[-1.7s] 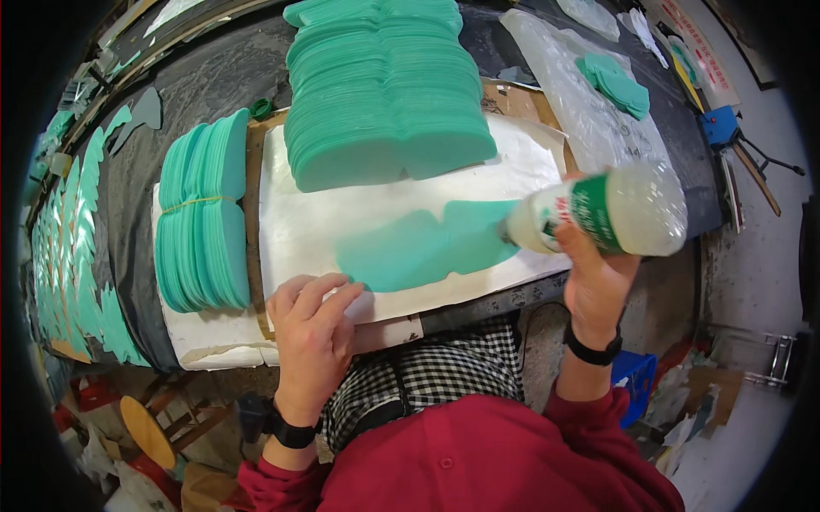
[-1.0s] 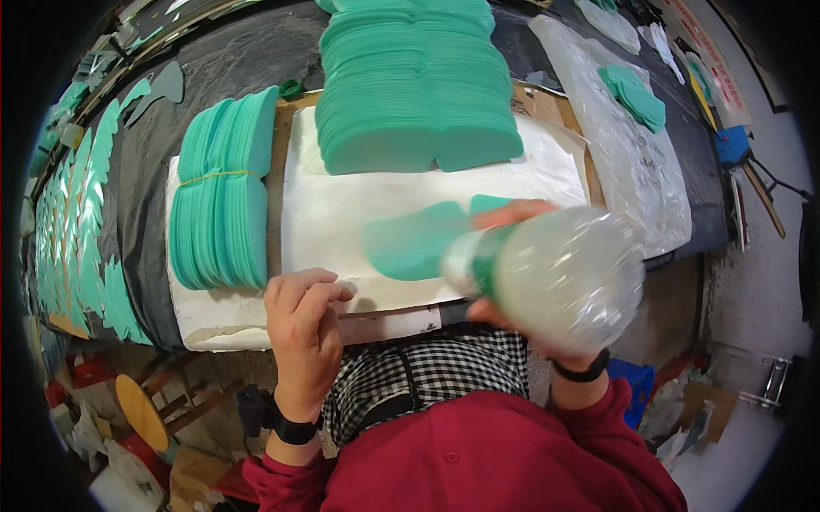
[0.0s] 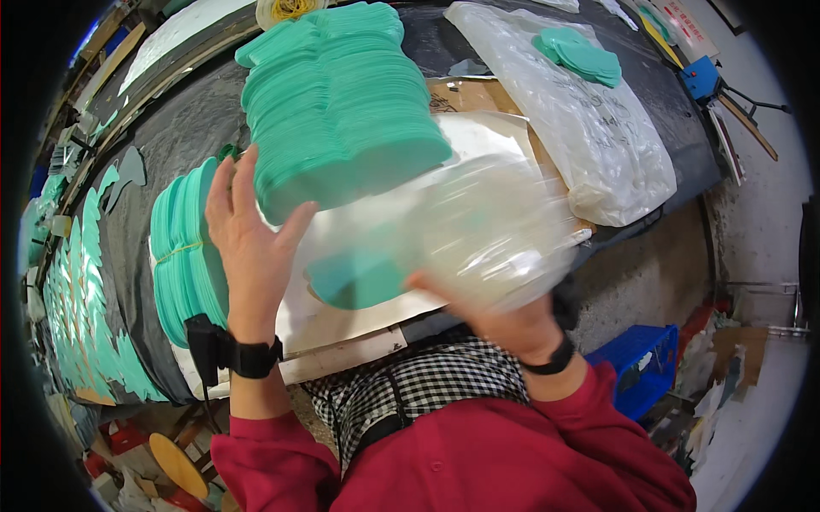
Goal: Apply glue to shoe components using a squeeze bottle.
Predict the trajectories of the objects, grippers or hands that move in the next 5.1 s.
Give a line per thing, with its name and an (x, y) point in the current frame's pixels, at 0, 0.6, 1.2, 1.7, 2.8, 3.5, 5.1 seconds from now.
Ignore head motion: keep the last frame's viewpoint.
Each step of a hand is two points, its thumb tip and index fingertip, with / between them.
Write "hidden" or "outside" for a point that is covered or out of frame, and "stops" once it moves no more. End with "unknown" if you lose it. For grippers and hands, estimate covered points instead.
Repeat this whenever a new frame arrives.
plastic glue bottle with green label: (487, 233) (618, 215) (585, 200) (518, 162) (534, 229) (405, 297) (585, 218)
green notched shoe piece: (359, 173) (361, 170) (419, 245) (407, 255) stops
left hand: (298, 204)/(254, 150) (303, 194)/(279, 135) (385, 282)/(361, 239) (358, 305)/(353, 282) (302, 333)/(307, 312) (288, 342)/(286, 317) (331, 308)/(316, 281)
right hand: (426, 278)/(448, 206) (628, 217)/(639, 181) (559, 219)/(590, 155) (459, 209)/(478, 152) (488, 257)/(524, 172) (356, 325)/(352, 240) (534, 238)/(583, 175)

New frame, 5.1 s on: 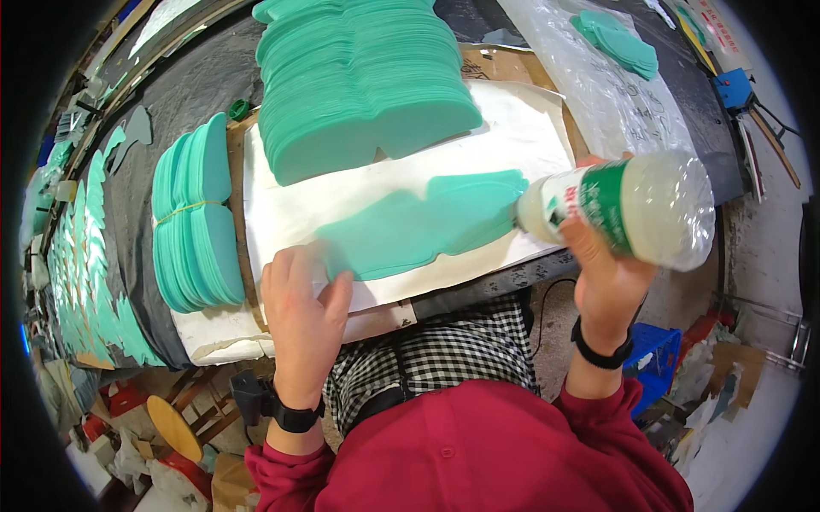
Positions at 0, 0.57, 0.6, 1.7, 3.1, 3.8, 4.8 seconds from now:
plastic glue bottle with green label: (618, 207) (632, 185) (629, 179) (635, 202) (599, 205) (505, 285) (248, 312)
left hand: (337, 277)/(323, 248) (343, 280)/(326, 245) (342, 279)/(326, 244) (341, 290)/(364, 272) (318, 302)/(339, 275) (289, 310)/(304, 288) (220, 282)/(224, 253)
right hand: (563, 222)/(617, 161) (608, 187)/(649, 142) (607, 181)/(647, 138) (618, 212)/(669, 148) (560, 220)/(613, 150) (426, 321)/(446, 205) (286, 320)/(248, 220)

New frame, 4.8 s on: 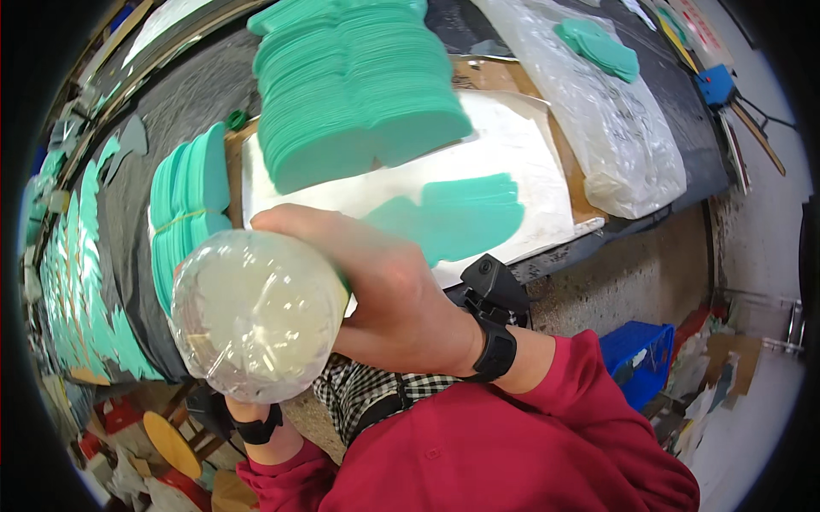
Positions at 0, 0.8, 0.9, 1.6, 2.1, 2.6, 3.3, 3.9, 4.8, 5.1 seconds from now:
plastic glue bottle with green label: (260, 314) (635, 225) (637, 224) (633, 211) (500, 196) (497, 180) (621, 182) (400, 317) (596, 201) (539, 253)
green notched shoe piece: (373, 148) (372, 147) (372, 145) (426, 224) (388, 239) stops
left hand: (227, 287)/(229, 259) (342, 173)/(298, 103) (333, 170)/(298, 102) (400, 253)/(373, 217) (391, 267)/(383, 251) (357, 301)/(356, 273) (343, 309)/(342, 288) (273, 336)/(254, 317) (306, 311)/(304, 295) (275, 307)/(271, 294)
right hand: (296, 323)/(263, 222) (650, 225)/(658, 196) (656, 226)/(659, 194) (657, 230)/(671, 161) (439, 254)/(464, 159) (423, 249)/(431, 169) (588, 186)/(612, 149) (340, 333)/(327, 242) (556, 215)/(592, 158) (460, 279)/(496, 196)

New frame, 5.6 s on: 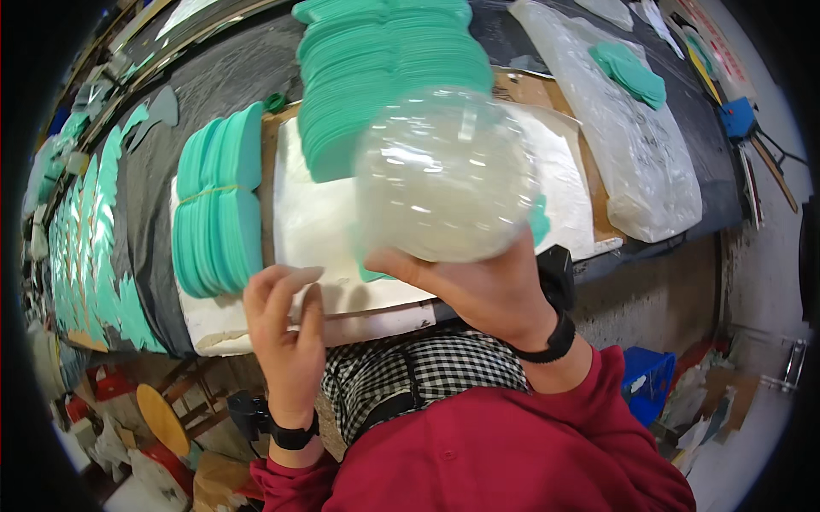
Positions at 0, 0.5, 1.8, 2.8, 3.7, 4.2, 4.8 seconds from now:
plastic glue bottle with green label: (446, 177) (646, 216) (624, 253) (649, 246) (588, 136) (431, 243) (614, 134)
green notched shoe piece: (340, 157) (340, 157) (340, 157) (483, 211) (446, 231) stops
left hand: (313, 295)/(313, 276) (369, 277)/(359, 242) (362, 300)/(349, 278) (416, 234)/(406, 225) (359, 288)/(371, 258) (329, 313)/(333, 290) (370, 300)/(369, 267)
right hand: (382, 262)/(404, 173) (637, 216)/(663, 183) (609, 264)/(643, 205) (676, 254)/(676, 216) (541, 165)/(558, 122) (380, 286)/(366, 188) (584, 147)/(602, 119)

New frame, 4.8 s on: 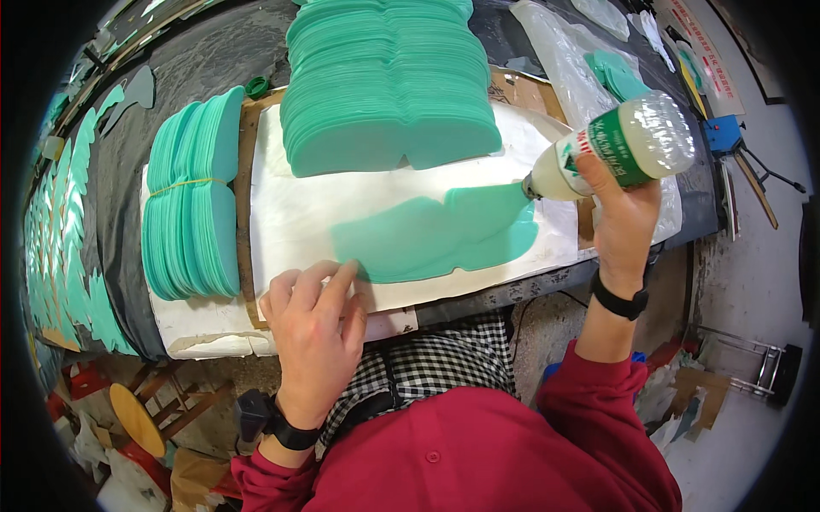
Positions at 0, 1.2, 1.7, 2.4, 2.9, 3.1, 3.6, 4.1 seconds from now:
plastic glue bottle with green label: (612, 148) (630, 173) (498, 183) (576, 236) (625, 245) (647, 253) (589, 183) (597, 177)
green notched shoe piece: (396, 147) (396, 147) (396, 147) (410, 139) (419, 139) (471, 212) (431, 234) (431, 234)
left hand: (351, 304)/(351, 269) (286, 223)/(281, 203) (258, 171)/(253, 139) (372, 146)/(356, 64) (344, 164)/(329, 85) (416, 224)/(396, 159) (413, 269)/(413, 247) (366, 302)/(369, 278)
right hand: (582, 159)/(601, 131) (593, 180)/(612, 159) (399, 252)/(425, 180) (630, 235)/(610, 203) (671, 259)/(649, 217) (697, 278)/(675, 216) (516, 214)/(550, 157) (546, 190)/(571, 156)

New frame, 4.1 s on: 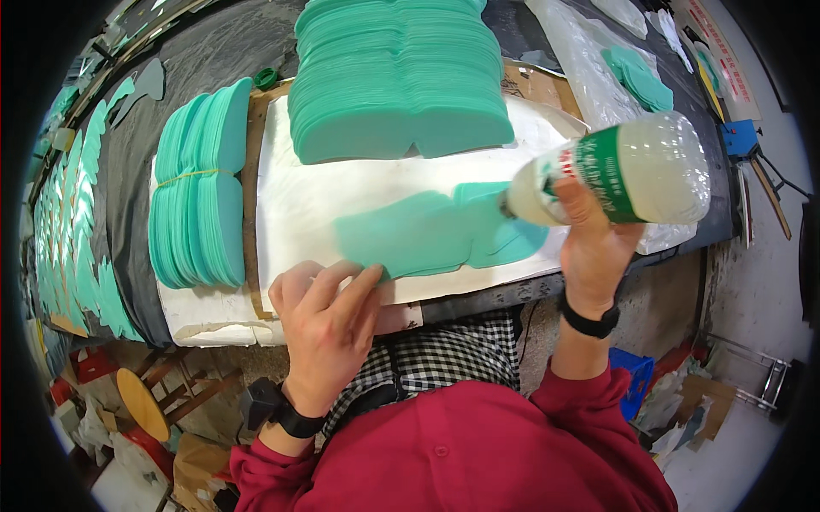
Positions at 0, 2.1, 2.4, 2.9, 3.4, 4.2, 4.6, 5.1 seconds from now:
plastic glue bottle with green label: (609, 175) (480, 170) (647, 193) (624, 242) (626, 258) (627, 261) (659, 261) (551, 118)
green notched shoe piece: (438, 230) (438, 230) (438, 230) (446, 223) (449, 222) (468, 218) (448, 210) (426, 232)
left hand: (370, 296)/(374, 272) (357, 285)/(349, 257) (363, 283)/(357, 252) (390, 286)/(368, 239) (422, 270)/(412, 229) (443, 246)/(442, 222) (430, 276)/(447, 245) (396, 298)/(400, 253)
right hand: (555, 187)/(582, 153) (428, 246)/(472, 148) (620, 190)/(638, 174) (624, 249)/(641, 201) (603, 268)/(635, 213) (618, 270)/(641, 219) (684, 276)/(689, 226) (475, 167)/(516, 100)

